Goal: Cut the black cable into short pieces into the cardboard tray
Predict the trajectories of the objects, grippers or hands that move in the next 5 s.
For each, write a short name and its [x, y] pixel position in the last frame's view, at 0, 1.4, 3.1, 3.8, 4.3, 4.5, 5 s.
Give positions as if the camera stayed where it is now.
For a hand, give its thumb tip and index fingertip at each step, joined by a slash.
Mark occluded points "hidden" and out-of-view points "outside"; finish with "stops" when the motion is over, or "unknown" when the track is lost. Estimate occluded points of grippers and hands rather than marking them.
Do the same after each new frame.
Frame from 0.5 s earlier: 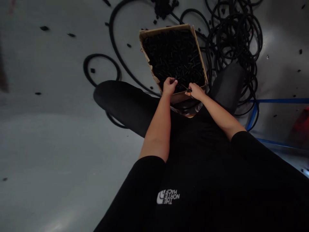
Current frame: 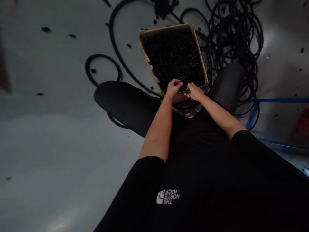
left hand: [182, 83]/[179, 83] [185, 85]/[181, 92] [186, 83]/[182, 90] [183, 81]/[180, 83] [186, 84]/[183, 87] [183, 83]/[181, 88] [181, 82]/[179, 88]

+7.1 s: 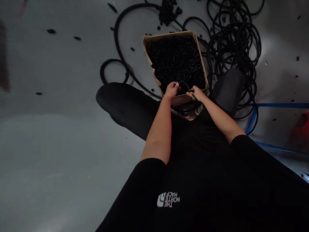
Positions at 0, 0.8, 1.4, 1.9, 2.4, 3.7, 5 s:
long black cable: [180, 87] [181, 87] [174, 85] [186, 96] [189, 94] [183, 88] [182, 89]
orange-handled scissors: [190, 91] [187, 96] [193, 96] [194, 85] [186, 64] [188, 95] [188, 96]
left hand: [180, 82]/[178, 86] [183, 82]/[180, 85] [173, 79]/[173, 82] [185, 94]/[186, 95] [188, 92]/[189, 94] [185, 84]/[183, 87] [186, 83]/[182, 87]
right hand: [186, 94]/[190, 92] [187, 98]/[188, 93] [193, 98]/[194, 94] [194, 88]/[193, 82] [184, 63]/[187, 59] [188, 96]/[189, 93] [188, 98]/[188, 93]

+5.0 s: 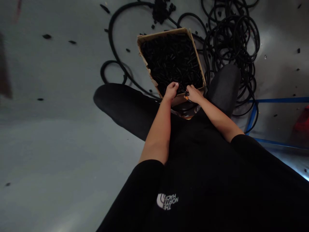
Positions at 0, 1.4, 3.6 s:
right hand: [185, 97]/[185, 92] [184, 94]/[186, 92] [181, 92]/[188, 91]

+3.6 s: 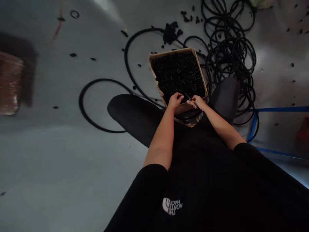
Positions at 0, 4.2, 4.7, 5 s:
left hand: [184, 96]/[182, 96] [187, 100]/[184, 99] [185, 101]/[185, 102] [182, 98]/[182, 101]

